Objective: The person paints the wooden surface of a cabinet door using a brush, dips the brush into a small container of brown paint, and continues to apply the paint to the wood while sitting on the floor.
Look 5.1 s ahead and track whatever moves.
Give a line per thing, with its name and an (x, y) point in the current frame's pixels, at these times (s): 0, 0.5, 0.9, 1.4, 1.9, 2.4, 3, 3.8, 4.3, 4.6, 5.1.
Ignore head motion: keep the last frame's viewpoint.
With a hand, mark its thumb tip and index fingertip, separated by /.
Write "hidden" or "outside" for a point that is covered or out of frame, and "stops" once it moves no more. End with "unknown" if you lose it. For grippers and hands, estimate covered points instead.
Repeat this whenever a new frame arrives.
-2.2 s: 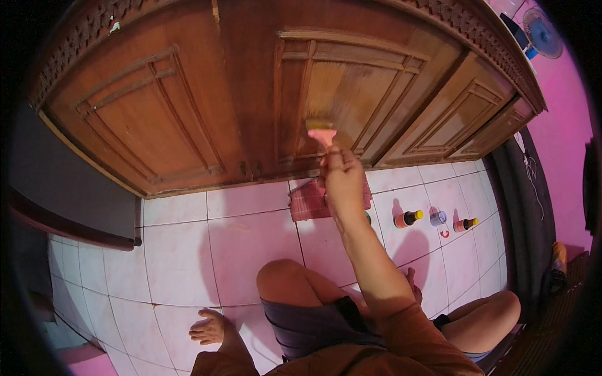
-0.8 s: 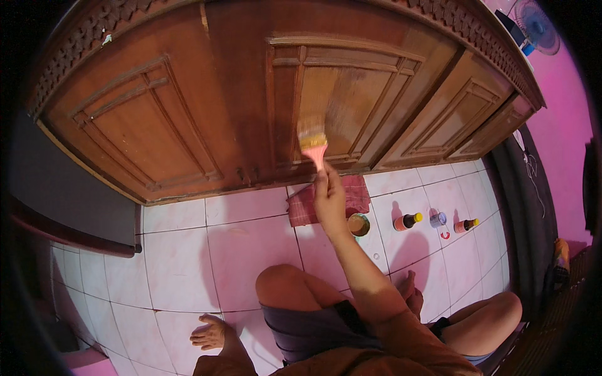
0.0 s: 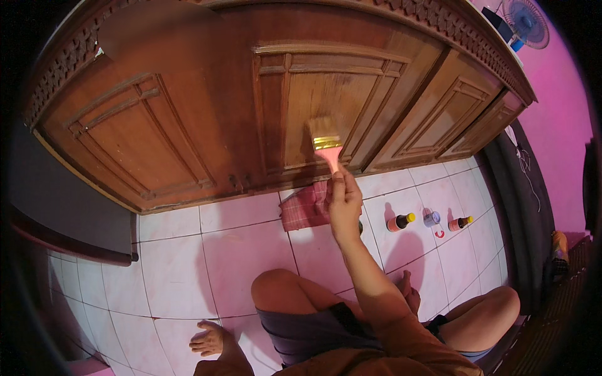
paintbrush with pink handle: (328, 151) (348, 133) (343, 141) (329, 163) (321, 168) (336, 127) (325, 185) (360, 222) (359, 223) (368, 223) (343, 194)
right hand: (340, 171)/(336, 164) (356, 158)/(348, 148) (352, 160)/(345, 151) (336, 179)/(334, 173) (328, 185)/(326, 179) (351, 137)/(336, 135) (338, 201)/(335, 197) (365, 219)/(368, 216) (360, 221)/(366, 216) (382, 217)/(380, 219) (366, 202)/(358, 198)

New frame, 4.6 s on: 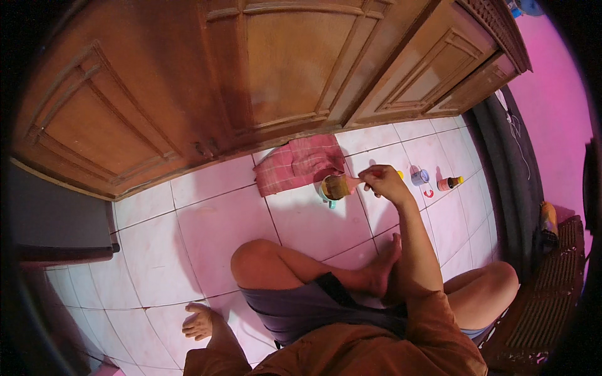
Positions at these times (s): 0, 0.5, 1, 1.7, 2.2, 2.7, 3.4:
paintbrush with pink handle: (349, 183) (319, 153) (299, 107) (306, 87) (298, 90) (284, 134) (274, 127)
right hand: (364, 176)/(362, 178) (346, 160)/(336, 157) (318, 116)/(307, 113) (328, 104)/(314, 98) (323, 93)/(305, 91) (300, 137)/(290, 139) (290, 125)/(274, 129)

